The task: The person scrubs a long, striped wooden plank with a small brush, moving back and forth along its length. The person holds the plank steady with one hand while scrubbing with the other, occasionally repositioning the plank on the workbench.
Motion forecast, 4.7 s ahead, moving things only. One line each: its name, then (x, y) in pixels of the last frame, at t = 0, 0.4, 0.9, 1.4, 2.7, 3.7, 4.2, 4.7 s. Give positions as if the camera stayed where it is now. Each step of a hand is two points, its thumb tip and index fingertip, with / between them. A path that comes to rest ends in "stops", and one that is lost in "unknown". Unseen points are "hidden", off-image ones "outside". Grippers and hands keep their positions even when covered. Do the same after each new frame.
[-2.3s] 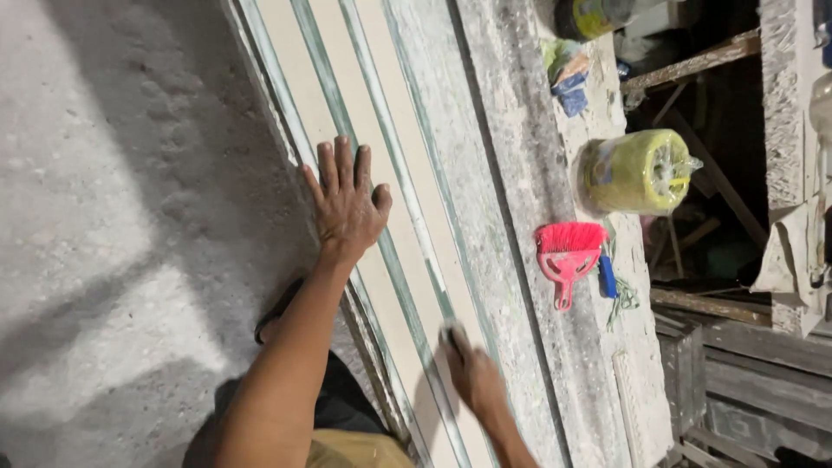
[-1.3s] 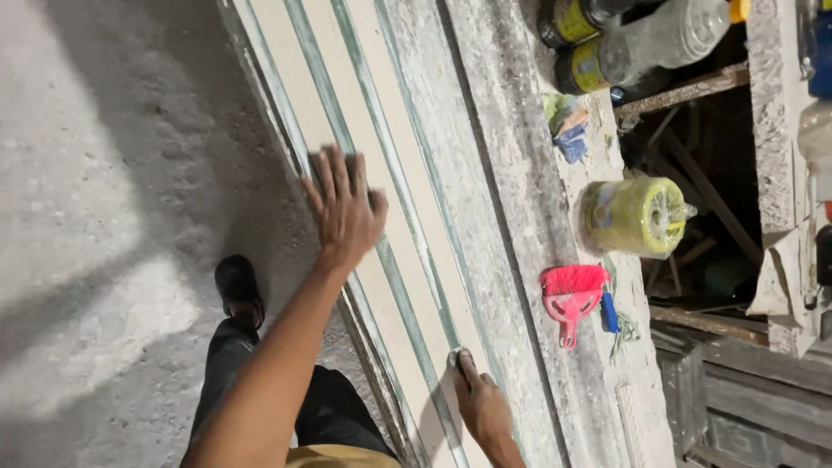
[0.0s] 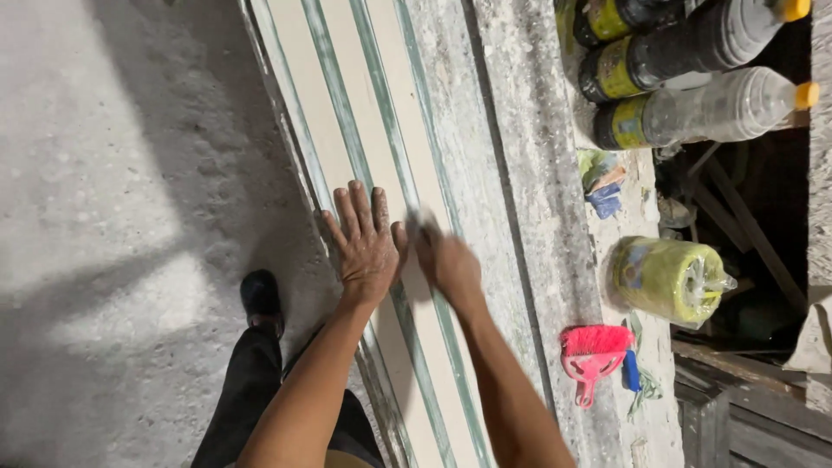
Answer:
small metal hand scraper: (424, 224) (436, 286) (429, 266) (410, 202) outside outside outside outside
left hand: (389, 222)/(379, 187) (379, 172)/(361, 137) (379, 146)/(349, 100) (366, 134)/(348, 95) outside outside outside outside
right hand: (413, 246)/(417, 232) (422, 295)/(428, 272) (421, 267)/(425, 251) (393, 206)/(404, 190) outside outside outside outside

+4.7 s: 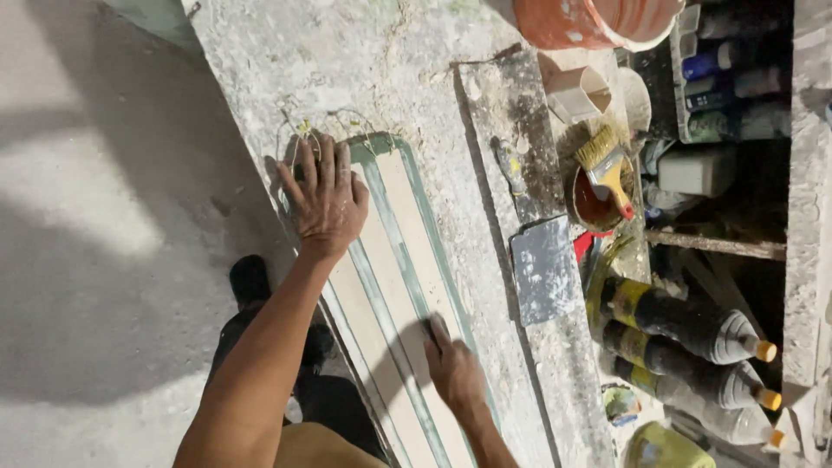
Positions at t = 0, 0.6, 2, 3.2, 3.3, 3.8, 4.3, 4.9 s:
small metal hand scraper: (434, 328) (398, 253) (372, 177) (424, 463) (420, 464) (361, 317) (288, 252) (357, 368)
left hand: (357, 179)/(341, 145) (344, 173)/(336, 143) (339, 178)/(342, 157) (321, 313)/(345, 274) (318, 324)/(346, 290) (297, 188)/(319, 170) (272, 160)/(300, 164) (371, 217)/(403, 217)
right hand: (427, 336)/(429, 315) (389, 272)/(395, 249) (353, 195)/(367, 179) outside/(423, 455) outside/(419, 449) (335, 349)/(351, 333) (261, 286)/(296, 278) (324, 383)/(333, 382)

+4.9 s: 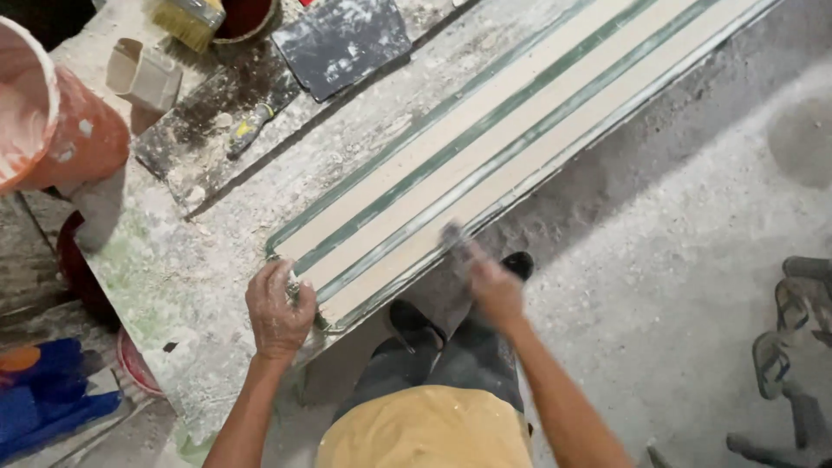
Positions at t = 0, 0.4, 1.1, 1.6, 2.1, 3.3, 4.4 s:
small metal hand scraper: (458, 241) (395, 295) (635, 130) (659, 97) (692, 56) (696, 61) outside
left hand: (306, 284)/(294, 262) (356, 226)/(351, 198) (447, 141)/(443, 115) (533, 84)/(502, 71) (531, 90)/(500, 76) (646, 9)/outside (629, 25)/outside
right hand: (471, 269)/(472, 259) (422, 303)/(423, 292) (629, 169)/(630, 160) (645, 135)/(647, 139) (681, 99)/(684, 83) (728, 77)/(723, 62) outside

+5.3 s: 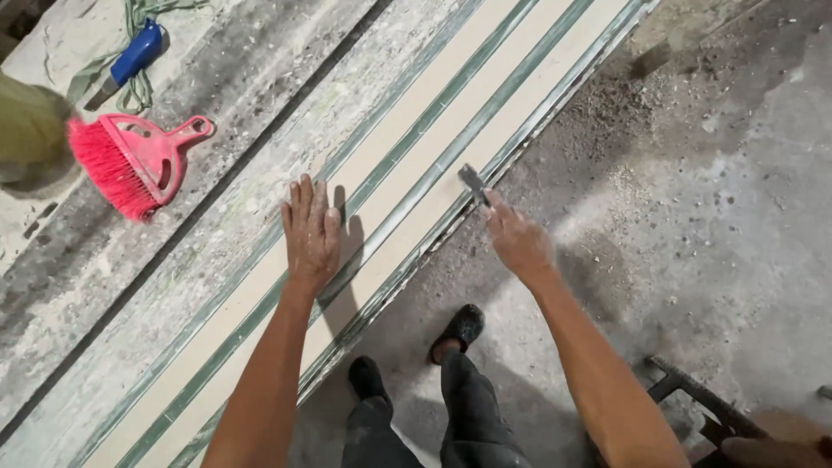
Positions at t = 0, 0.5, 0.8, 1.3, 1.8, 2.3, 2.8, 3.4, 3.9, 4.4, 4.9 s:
small metal hand scraper: (473, 183) (507, 154) (443, 225) (501, 158) (525, 128) (556, 84) (606, 40) outside outside (561, 37) (447, 156)
left hand: (334, 211)/(322, 181) (353, 211)/(341, 180) (353, 204)/(340, 174) (357, 205)/(340, 173) (358, 203)/(344, 171) (361, 193)/(342, 160) (491, 35)/(465, 2) (510, 33)/(486, 1) (493, 40)/(462, 12) (427, 221)/(395, 230) (378, 273)/(341, 309)
right hand: (487, 217)/(489, 213) (516, 189)/(517, 187) (470, 229)/(480, 219) (538, 171)/(535, 167) (572, 130)/(561, 119) (585, 103)/(586, 81) (636, 62)/(634, 51) outside outside (588, 33)/(555, 37) (479, 142)/(442, 153)

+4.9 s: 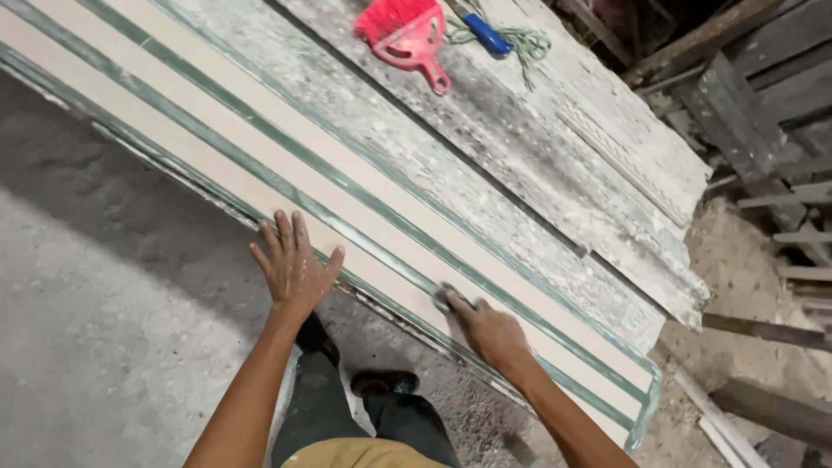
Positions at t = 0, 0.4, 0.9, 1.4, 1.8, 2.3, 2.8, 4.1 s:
small metal hand scraper: (449, 298) (392, 257) (372, 252) (371, 250) (405, 278) (355, 241) (161, 104) (64, 31)
left hand: (336, 249)/(293, 216) (323, 246)/(279, 206) (324, 247)/(280, 201) (323, 248)/(278, 200) (279, 222)/(221, 180) (281, 221)/(217, 179) (271, 218)/(206, 180) outside
right hand: (464, 324)/(450, 293) (399, 281)/(395, 256) (376, 267)/(375, 251) (374, 271)/(371, 256) (404, 293)/(396, 275) (350, 255)/(349, 237) (168, 118)/(166, 104) (67, 51)/(56, 32)

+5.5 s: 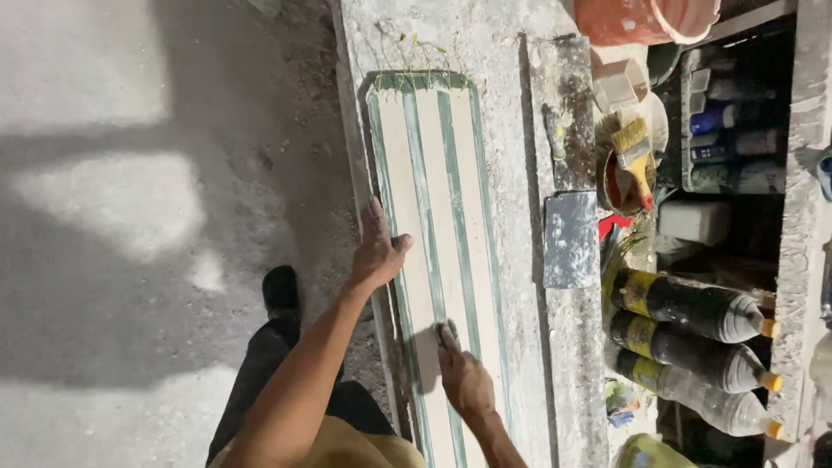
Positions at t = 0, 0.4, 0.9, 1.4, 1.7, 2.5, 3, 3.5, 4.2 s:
small metal hand scraper: (446, 335) (423, 221) (420, 148) (422, 149) (433, 187) (427, 125) (426, 178) (448, 271) (422, 196)
left hand: (407, 234)/(372, 199) (405, 240)/(377, 204) (408, 239)/(374, 200) (398, 239)/(361, 200) (407, 98)/(392, 43) (356, 99)/(359, 93) (356, 81)/(361, 79) (362, 65)/(376, 59) (437, 111)/(472, 88)
right hand: (437, 346)/(439, 326) (419, 243)/(418, 226) (417, 165)/(417, 153) (416, 167)/(419, 149) (420, 194)/(425, 178) (414, 140)/(425, 117) (404, 174)/(423, 185) (422, 256)/(436, 265) (394, 215)/(413, 220)

